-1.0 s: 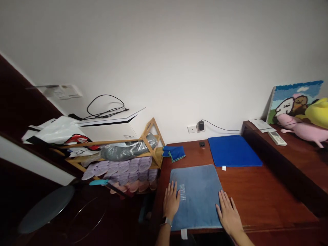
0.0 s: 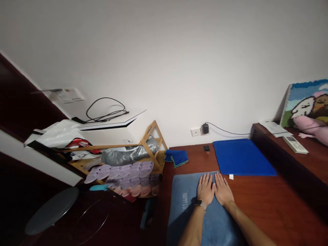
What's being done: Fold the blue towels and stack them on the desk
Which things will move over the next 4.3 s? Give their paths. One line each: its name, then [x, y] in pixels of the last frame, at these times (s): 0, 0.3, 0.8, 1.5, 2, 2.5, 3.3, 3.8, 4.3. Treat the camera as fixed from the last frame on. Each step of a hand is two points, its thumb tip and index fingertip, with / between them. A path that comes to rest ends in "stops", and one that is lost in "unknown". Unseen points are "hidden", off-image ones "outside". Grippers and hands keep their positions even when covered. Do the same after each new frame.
gray-blue mat with white lettering: [195, 208] [195, 208] [195, 208] [195, 208] [195, 208] [195, 208] [195, 208] [201, 212] [208, 223]
left hand: [212, 184]/[210, 174] [179, 184]/[179, 175] [178, 184]/[177, 176] [185, 192]/[185, 182] [175, 193]/[173, 184] [217, 206]/[217, 193] [215, 226]/[214, 208] outside/[179, 235] outside/[174, 238]
right hand: [214, 184]/[215, 174] [214, 183]/[215, 174] [214, 183]/[215, 173] [214, 182]/[215, 173] [219, 201]/[220, 189] [221, 208]/[221, 195] [221, 223]/[221, 207] outside/[226, 230] outside

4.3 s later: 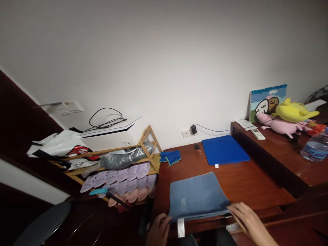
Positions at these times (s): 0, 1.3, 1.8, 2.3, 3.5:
gray-blue mat with white lettering: [196, 195] [222, 144] [221, 151] stops
blue towel with green trim: [171, 157] [171, 157] [171, 157] [171, 157] [192, 166]
left hand: [166, 223]/[172, 217] [211, 155]/[212, 155] [180, 182]/[181, 176] [173, 189]/[173, 182] [156, 167]/[161, 164]
right hand: [232, 214]/[225, 208] [245, 148]/[243, 147] [245, 164]/[246, 159] unknown

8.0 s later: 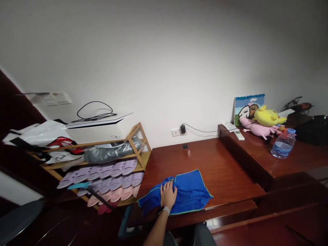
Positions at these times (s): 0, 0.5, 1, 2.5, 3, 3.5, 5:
blue towel with green trim: [179, 193] [179, 193] [179, 193] [186, 182] [185, 206] [190, 188] [190, 189]
purple and blue towel bundle: hidden hidden [169, 146] [162, 148] stops
left hand: [173, 186]/[173, 180] [173, 188]/[174, 180] [173, 190]/[173, 182] [137, 169]/[139, 169] [102, 200]/[95, 205] [152, 158]/[151, 158] [160, 170]/[158, 165]

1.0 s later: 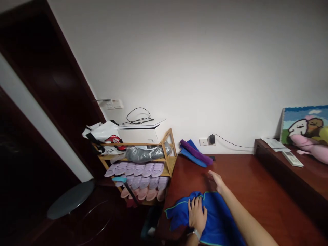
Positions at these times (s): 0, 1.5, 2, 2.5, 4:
blue towel with green trim: [211, 217] [231, 209] [233, 241] [225, 210] [219, 209]
purple and blue towel bundle: [196, 153] [189, 154] stops
left hand: [202, 205]/[202, 195] [175, 176]/[176, 177] [151, 207]/[143, 209] [184, 164]/[182, 164] [187, 177]/[185, 171]
right hand: [208, 167]/[207, 170] [278, 192]/[284, 192] unknown

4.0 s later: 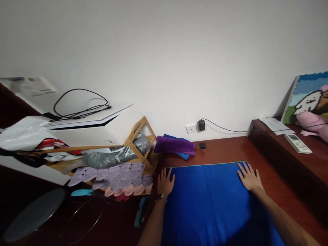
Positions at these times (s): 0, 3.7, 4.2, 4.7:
blue towel with green trim: [211, 204] [188, 200] [182, 205] [161, 235]
right hand: [239, 171]/[238, 163] [165, 177]/[165, 172] [161, 175]/[162, 173] [174, 175]/[175, 171]

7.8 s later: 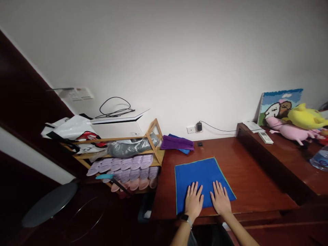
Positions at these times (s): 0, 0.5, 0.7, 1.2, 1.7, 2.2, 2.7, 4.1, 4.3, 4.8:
blue towel with green trim: [201, 183] [202, 192] [202, 194] [203, 186] [201, 184] stops
left hand: [200, 195]/[202, 185] [203, 198]/[203, 189] [198, 191]/[199, 181] [195, 186]/[194, 178] [205, 166]/[205, 159] [191, 162]/[190, 157] [204, 166]/[203, 160] [192, 185]/[191, 175] [213, 187]/[213, 177] [189, 197]/[186, 186]
right hand: [210, 192]/[212, 183] [214, 183]/[212, 173] [213, 182]/[217, 175] [209, 168]/[209, 162] [209, 165]/[210, 159] [208, 163]/[209, 157] [208, 163]/[209, 157] [214, 185]/[215, 175] [214, 190]/[215, 181] [216, 190]/[218, 180]

